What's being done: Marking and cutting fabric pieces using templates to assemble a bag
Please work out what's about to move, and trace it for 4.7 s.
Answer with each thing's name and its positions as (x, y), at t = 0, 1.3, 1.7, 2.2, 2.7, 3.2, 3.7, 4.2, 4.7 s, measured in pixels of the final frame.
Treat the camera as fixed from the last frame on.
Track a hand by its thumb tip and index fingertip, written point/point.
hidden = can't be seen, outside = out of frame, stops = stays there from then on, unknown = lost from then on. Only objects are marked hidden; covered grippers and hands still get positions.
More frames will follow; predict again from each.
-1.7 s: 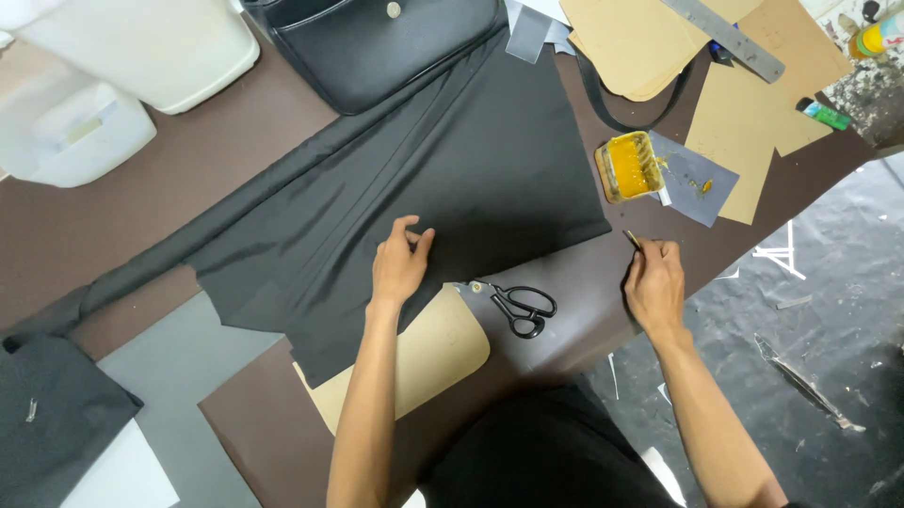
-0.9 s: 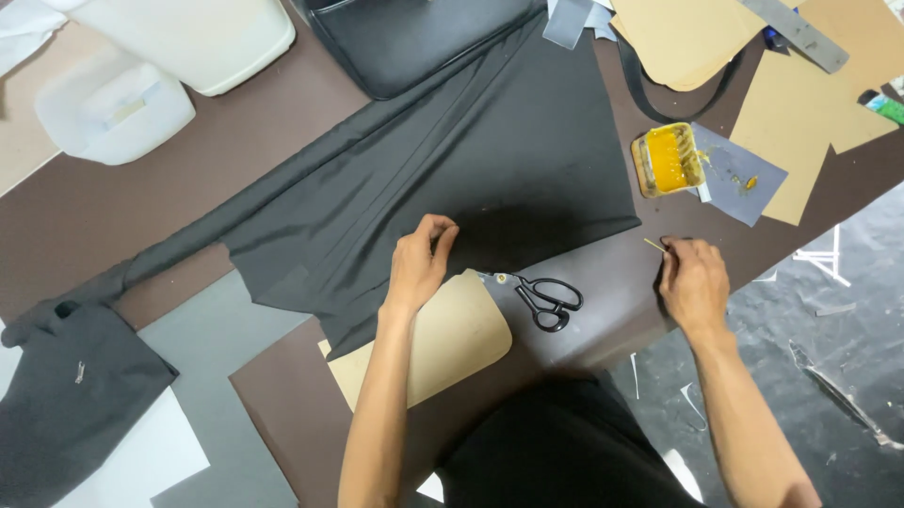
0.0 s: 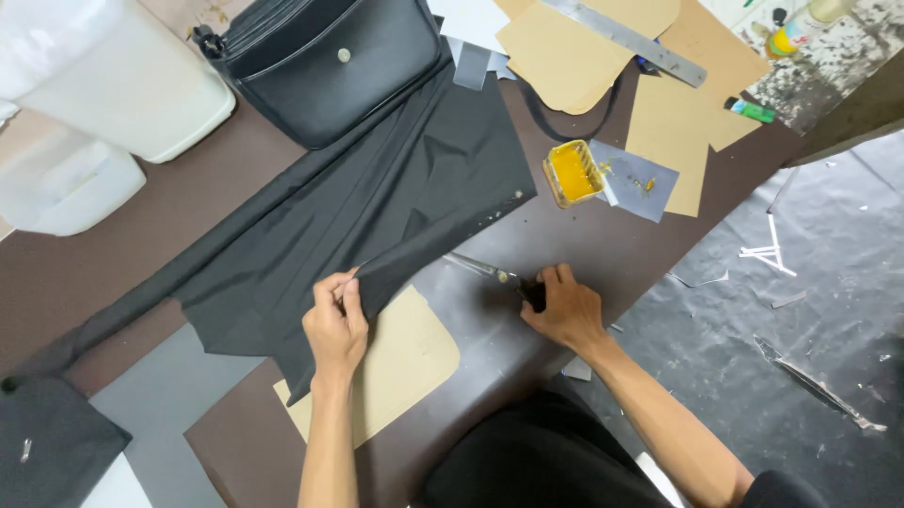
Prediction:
black-handled scissors: (511, 281) (592, 221) stops
grey rectangular leather scrap: (636, 181) (645, 219) (638, 133) (566, 151) (574, 156) (588, 152) (591, 192) (626, 190) (626, 194)
white glue applicator with yellow tip: (609, 188) (614, 218) (537, 270) (515, 283) (518, 275) (512, 275) (512, 269) (529, 251) (564, 241)
left hand: (350, 282)/(348, 280) (639, 219)/(638, 223) (562, 265)/(555, 259) (538, 278)/(533, 272) (540, 269)/(535, 263) (534, 270)/(529, 264) (534, 263)/(529, 257) (552, 246)/(549, 242) (583, 238)/(578, 228)
right hand: (527, 307)/(543, 282) (651, 203)/(663, 203) (653, 126)/(649, 111) (577, 178)/(587, 132) (573, 197)/(587, 177) (613, 177)/(597, 178) (557, 136)/(552, 120) (613, 146)/(608, 137) (642, 195)/(674, 206)

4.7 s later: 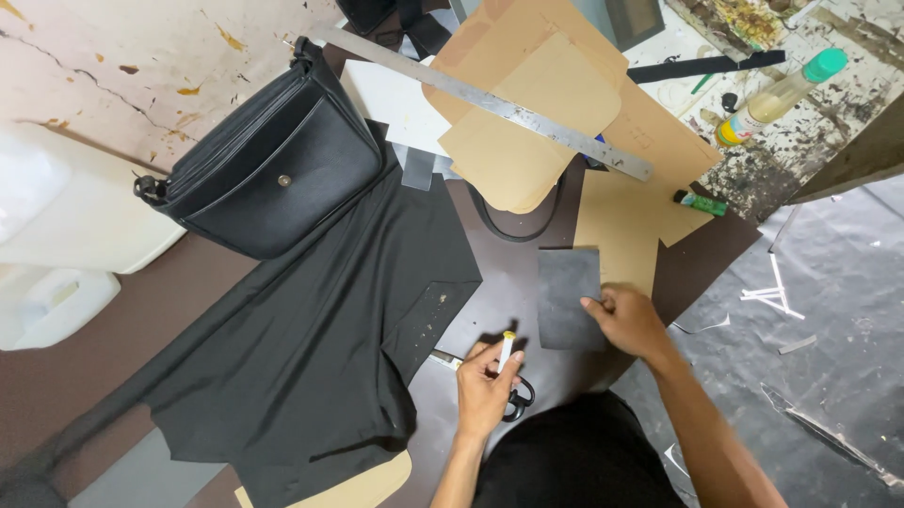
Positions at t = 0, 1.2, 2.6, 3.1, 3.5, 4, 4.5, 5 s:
large black fabric: (328, 332) (328, 332) (362, 336) (347, 321) (341, 313) (342, 320) (337, 313) (334, 317)
grey rectangular leather scrap: (569, 298) (600, 228) stops
white glue applicator with yellow tip: (506, 350) (610, 223) stops
left hand: (519, 354)/(516, 339) (531, 383)/(527, 359) (519, 425)/(509, 409) (388, 269)/(393, 278) (380, 300)/(369, 293) (380, 304)/(373, 297) (346, 338)/(344, 317) (376, 374)/(365, 347)
right hand: (583, 301)/(614, 315) (602, 240)/(623, 223) (545, 352)/(543, 329) (552, 323)/(544, 318) (407, 371)/(382, 341) (433, 362)/(414, 325) (409, 374)/(385, 342) (412, 401)/(383, 367)

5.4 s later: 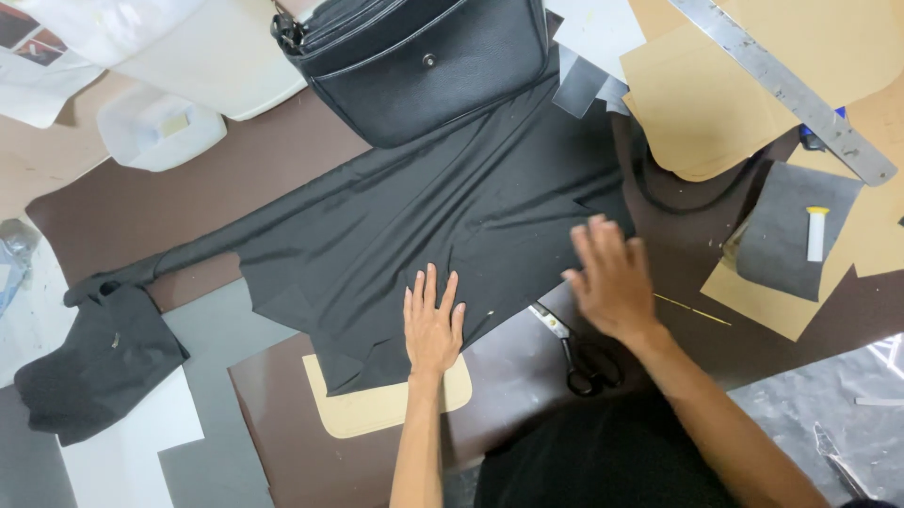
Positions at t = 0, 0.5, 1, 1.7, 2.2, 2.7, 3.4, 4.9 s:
large black fabric: (435, 233) (435, 233) (435, 233) (449, 242) (469, 259) (434, 238) (441, 232) (432, 240)
black-handled scissors: (573, 350) (573, 350) (573, 350) (587, 369) (673, 313) (674, 296) stops
thin gold marking pen: (692, 309) (692, 309) (679, 309) (690, 304) (699, 301) (638, 255) (555, 193) (589, 322)
left hand: (463, 305)/(456, 275) (461, 305)/(455, 274) (470, 290)/(435, 259) (482, 268)/(481, 275) (575, 432)/(573, 409) (444, 220)/(409, 182) (434, 360)/(385, 266) (355, 427)/(303, 441)
right hand: (568, 272)/(577, 229) (487, 272)/(477, 229) (687, 324)/(688, 296) (561, 338)/(566, 313) (668, 298)/(695, 285) (597, 314)/(593, 276) (548, 224)/(556, 165) (585, 337)/(583, 273)

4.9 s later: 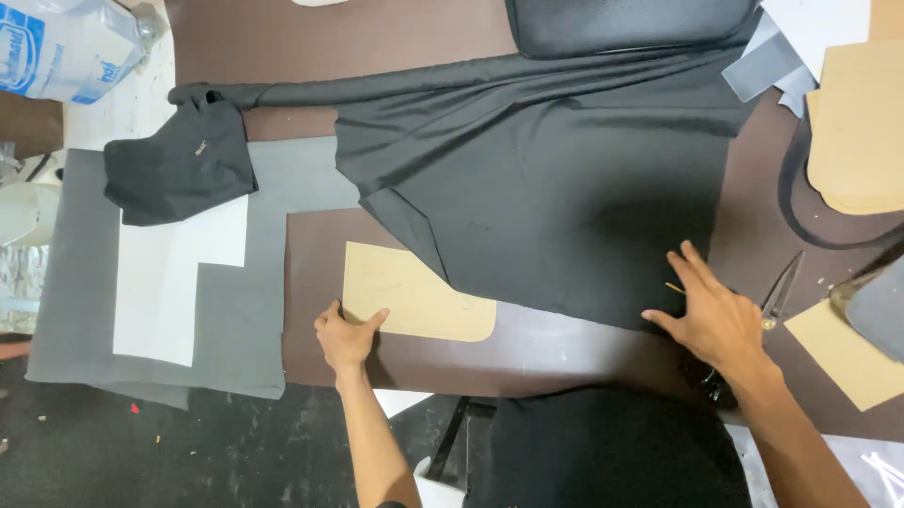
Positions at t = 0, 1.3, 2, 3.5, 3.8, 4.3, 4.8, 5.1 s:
thin gold marking pen: (675, 289) hidden hidden hidden hidden hidden (705, 274) (704, 270)
rounded tan cardboard template: (410, 296) hidden (643, 230) (637, 237) (638, 236) (638, 222) stops
right hand: (647, 314)/(674, 254) (715, 292)/(729, 271) (659, 297)/(657, 284) (666, 294)/(669, 296) (668, 298)/(665, 295) (672, 285)/(673, 283) stops

